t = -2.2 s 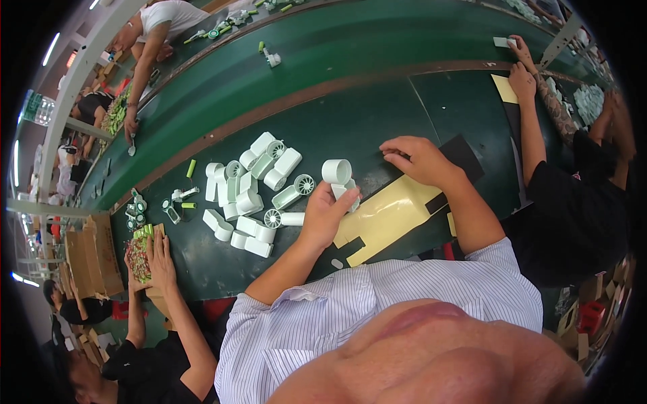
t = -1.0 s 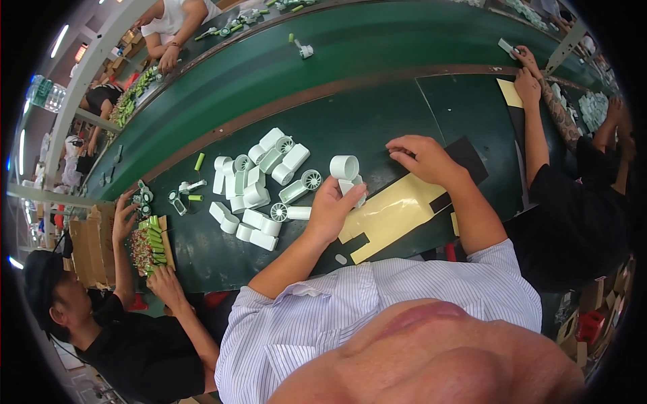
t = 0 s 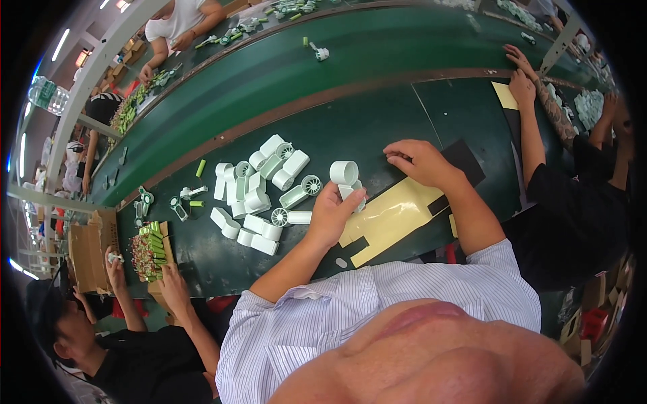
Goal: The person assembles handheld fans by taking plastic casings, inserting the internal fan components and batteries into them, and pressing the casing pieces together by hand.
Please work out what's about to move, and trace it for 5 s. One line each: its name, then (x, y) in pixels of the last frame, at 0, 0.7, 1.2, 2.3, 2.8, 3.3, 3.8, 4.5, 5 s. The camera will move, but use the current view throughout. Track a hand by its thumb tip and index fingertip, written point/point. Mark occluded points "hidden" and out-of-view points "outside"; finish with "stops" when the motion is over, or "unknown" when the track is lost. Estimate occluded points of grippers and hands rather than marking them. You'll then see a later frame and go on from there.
mint green fan casing: (348, 183) (344, 185) (353, 206) (318, 175) (301, 171) (310, 172) (319, 173) (318, 175) (333, 157)
fan motor assembly with wired green battery: (319, 53) (319, 53) (319, 53) (358, 123) (340, 189) (350, 188) (362, 199) (424, 199) (412, 243)
left hand: (360, 192)/(357, 177) (356, 194)/(353, 179) (368, 219)/(360, 196) (339, 164)/(330, 164) (321, 163)/(318, 159) (336, 165)/(327, 169) (336, 169)/(339, 160) (352, 182)/(339, 171) (371, 169)/(360, 151)
right hand: (393, 160)/(389, 150) (386, 88)/(384, 83) (416, 16)/(411, 6) (367, 126)/(364, 108) (343, 166)/(336, 156) (350, 173)/(342, 156) (353, 185)/(347, 181) (415, 165)/(411, 155) (376, 187)/(369, 160)

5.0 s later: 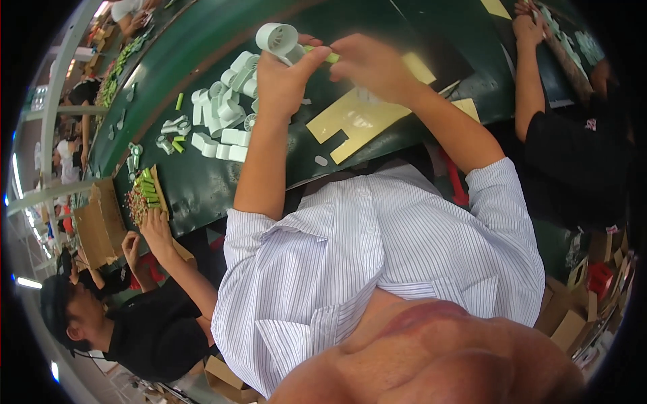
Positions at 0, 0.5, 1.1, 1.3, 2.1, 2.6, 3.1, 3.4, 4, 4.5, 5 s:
mint green fan casing: (286, 45) (307, 49) (323, 51) (325, 51) (334, 58) (337, 61) (332, 89) (269, 102) (374, 89) (383, 82) (382, 82)
fan motor assembly with wired green battery: (366, 93) (358, 98) (349, 104) (346, 106) (338, 115) (340, 116) (317, 161) (278, 162) (364, 148) (380, 143) (385, 144)
left hand: (328, 50)/(315, 38) (310, 40)/(322, 40) (330, 57)/(331, 45) (330, 60)/(337, 45) (337, 72)/(344, 60) (340, 71)/(344, 63) (319, 102)/(340, 102) (257, 119)/(277, 103) (362, 101)/(375, 97) (373, 94)/(386, 94) (373, 95)/(385, 96)
right hand: (338, 68)/(329, 46) (344, 71)/(340, 59) (346, 84)/(337, 70) (357, 51)/(350, 39) (331, 53)/(334, 12) (336, 58)/(338, 19) (426, 106)/(417, 89) (418, 100)/(411, 81) (432, 98)/(415, 90) (429, 96)/(422, 92) (432, 94)/(431, 87)

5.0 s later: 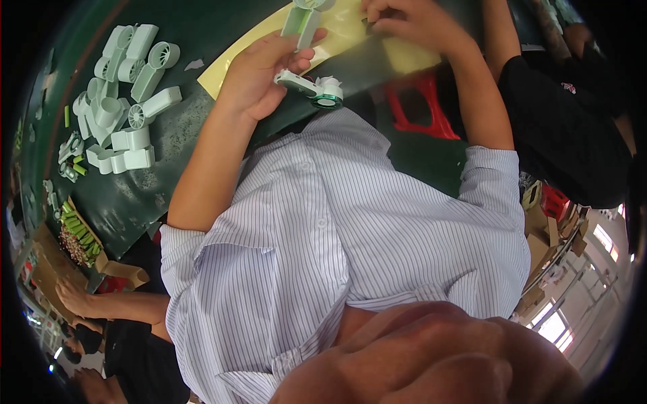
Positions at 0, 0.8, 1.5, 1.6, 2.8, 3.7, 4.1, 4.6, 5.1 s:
mint green fan casing: (304, 17) (297, 21) (293, 30) (293, 30) (288, 22) (291, 16) (274, 16) (239, 5) (209, 26)
fan motor assembly with wired green battery: (313, 88) (322, 87) (322, 86) (322, 86) (323, 79) (318, 84) (325, 84) (304, 72) (285, 29)
small black foam pad: (368, 22) (294, 10) (287, 30) (287, 30) hidden (290, 23) (277, 23) (242, 7) (222, 36)
left hand: (291, 37)/(309, 34) (293, 37)/(302, 26) (295, 37)/(300, 28) (295, 37)/(299, 28) (294, 38)/(300, 25) (287, 36)/(297, 17) (277, 29)/(275, 23) (241, 10)/(254, 0) (214, 48)/(234, 10)
right hand: (380, 29)/(380, 20) (304, 10)/outside (300, 18)/(288, 10) (300, 18)/(288, 11) (303, 12)/outside (303, 4)/outside (287, 5)/outside (347, 46)/(315, 86) (325, 12)/(271, 21)

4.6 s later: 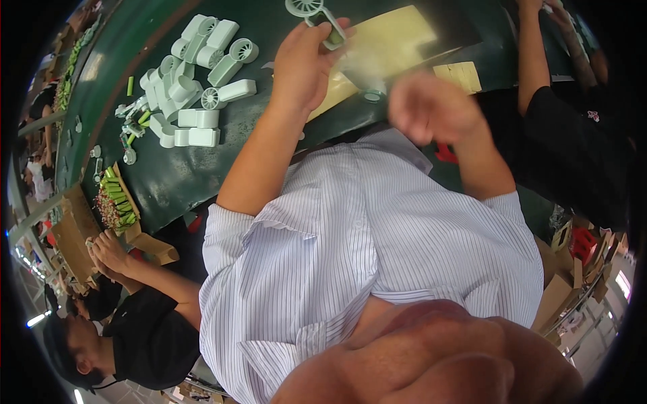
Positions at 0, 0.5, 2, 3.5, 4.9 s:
mint green fan casing: (318, 19) (301, 30) (293, 46) (293, 47) (294, 39)
fan motor assembly with wired green battery: (368, 85) (358, 45) (379, 20) (336, 32) (310, 27)
small black foam pad: (320, 21) (310, 40) (312, 43) hidden hidden
left hand: (321, 24)/(330, 18) (305, 48)/(320, 22) (333, 57)/(315, 29) (330, 61)/(310, 37) (328, 57)/(315, 35)
right hand: (408, 65)/(380, 95) (390, 36)/(346, 37) (373, 42)/(362, 18) (355, 47)/(345, 16) (340, 49)/(329, 20)

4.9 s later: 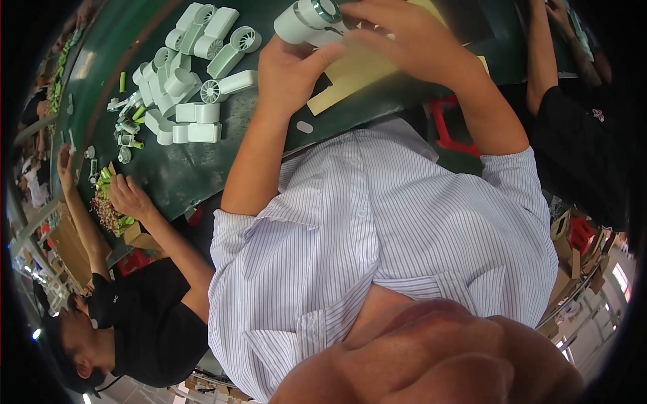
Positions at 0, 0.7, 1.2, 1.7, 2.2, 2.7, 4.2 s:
mint green fan casing: (306, 27) (315, 29) (330, 38) (337, 36) (325, 34) (338, 26) hidden
fan motor assembly with wired green battery: (323, 15) (304, 42) (320, 56) (324, 51) (323, 29) (338, 20) hidden
left hand: (341, 48)/(325, 23) (290, 42)/outside (335, 68)/(312, 14) (337, 57)/(323, 12) outside/(322, 8) outside/(310, 4) (332, 62)/(327, 53)
right hand: (360, 41)/(348, 9) (343, 53)/(333, 20) (357, 65)/(354, 15) (363, 59)/(365, 17) (342, 45)/(328, 51) (361, 38)/(334, 43) unknown

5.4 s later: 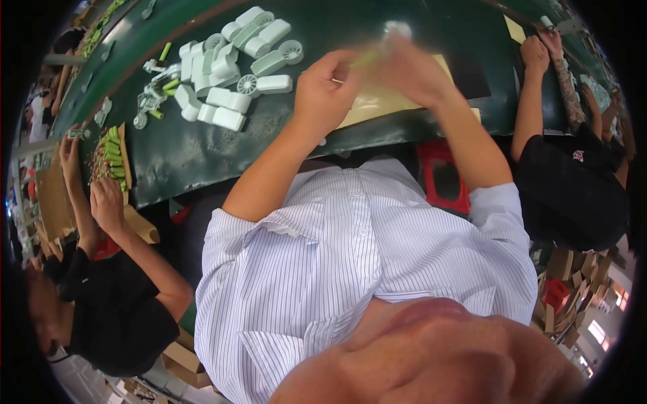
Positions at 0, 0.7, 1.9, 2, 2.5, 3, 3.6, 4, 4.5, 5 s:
mint green fan casing: (276, 59) (274, 59) (345, 16) (345, 14) outside (364, 17) (397, 24) (400, 26) (402, 30) (405, 51)
fan motor assembly with wired green battery: (392, 38) (388, 78) (372, 75) (371, 75) (367, 53) (360, 53) (387, 61) (385, 76) (387, 78) (395, 98)
left hand: (357, 67)/(353, 56) (278, 59)/(263, 48) (364, 25)/(354, 20) (359, 24)/(347, 13) (367, 5)/outside (365, 7)/outside (399, 19)/(408, 18) (400, 30)/(410, 29) (403, 31)/(412, 28) (397, 49)/(390, 33)
right hand: (388, 40)/(373, 48) (376, 32)/(366, 26) (373, 32)/(377, 31) (366, 33)/(373, 28) outside outside (393, 8)/(387, 7) (398, 11)/(396, 4) (398, 17)/(394, 7) (436, 45)/(420, 18)

